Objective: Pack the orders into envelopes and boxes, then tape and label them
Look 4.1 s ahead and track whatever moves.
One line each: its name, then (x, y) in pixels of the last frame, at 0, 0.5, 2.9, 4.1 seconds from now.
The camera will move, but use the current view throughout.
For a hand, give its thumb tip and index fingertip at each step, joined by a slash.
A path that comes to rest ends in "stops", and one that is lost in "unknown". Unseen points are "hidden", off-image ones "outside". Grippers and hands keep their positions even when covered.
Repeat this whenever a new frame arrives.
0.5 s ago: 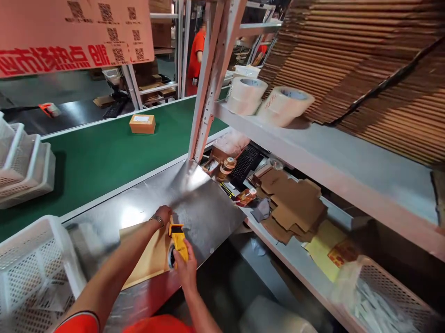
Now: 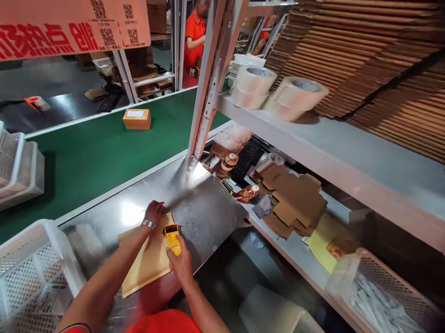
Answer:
yellow padded envelope: (147, 253) (147, 269) (149, 265) (152, 265)
yellow tape dispenser: (173, 242) (182, 264) outside (226, 269)
left hand: (163, 208)/(165, 205) (172, 240)/(177, 229) (175, 286)/(176, 289) (178, 298)/(183, 269)
right hand: (168, 248)/(174, 236) (179, 275)/(183, 258) outside (220, 274)/(227, 256)

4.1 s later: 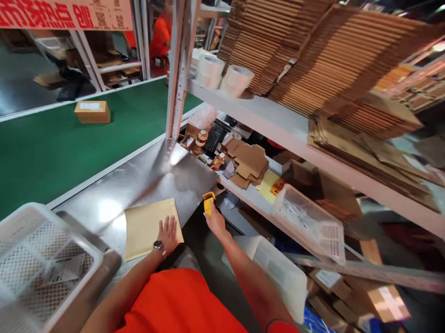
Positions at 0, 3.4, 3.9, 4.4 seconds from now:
yellow padded envelope: (152, 228) (159, 196) stops
yellow tape dispenser: (209, 204) hidden (197, 184) (197, 184)
white shipping label: (66, 269) (101, 251) (135, 238) (142, 224)
left hand: (177, 242)/(178, 223) (113, 261)/(119, 261) (147, 235)/(150, 238) (155, 224)/(156, 227)
right hand: (206, 214)/(209, 203) (105, 267)/(115, 262) (149, 237)/(150, 240) (160, 227)/(159, 229)

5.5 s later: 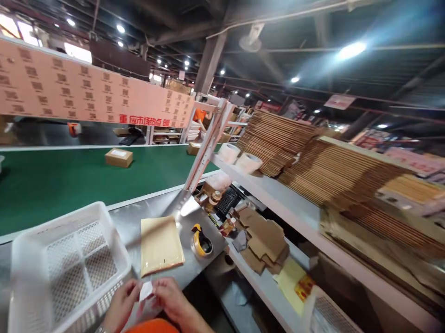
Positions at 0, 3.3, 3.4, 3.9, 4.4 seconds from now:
white shipping label: (146, 292) (171, 244) (164, 249) stops
left hand: (146, 282)/(142, 291) (145, 276)/(150, 279) unknown
right hand: (149, 290)/(151, 294) (170, 251)/(171, 257) (167, 253)/(171, 258) unknown

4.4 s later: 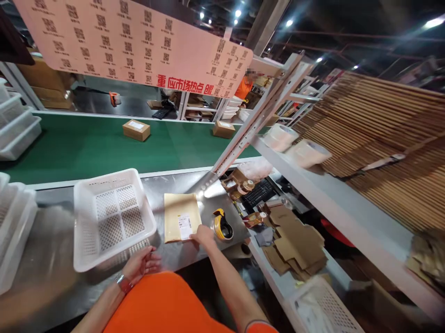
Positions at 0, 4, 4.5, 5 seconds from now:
yellow padded envelope: (182, 216) (164, 144) stops
white shipping label: (185, 227) (159, 145) stops
small brown cardboard box: hidden (138, 239) (126, 224) (115, 211)

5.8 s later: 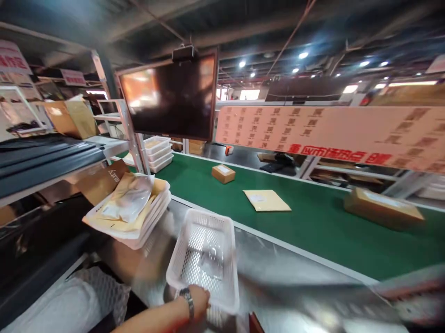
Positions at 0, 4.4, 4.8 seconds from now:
left hand: (220, 310)/(213, 308) outside (250, 291)/(248, 315)

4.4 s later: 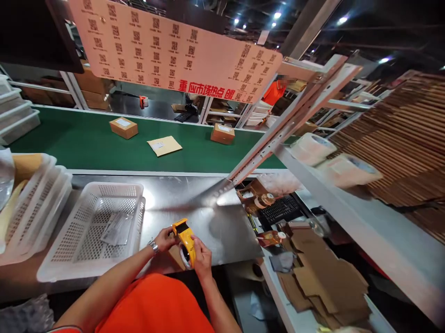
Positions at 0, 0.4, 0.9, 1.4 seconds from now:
yellow tape dispenser: hidden (187, 244) (190, 251) (192, 259)
left hand: (182, 241)/(181, 235) (169, 216)/(171, 231) (169, 224)/(164, 233) (169, 234)/(168, 232)

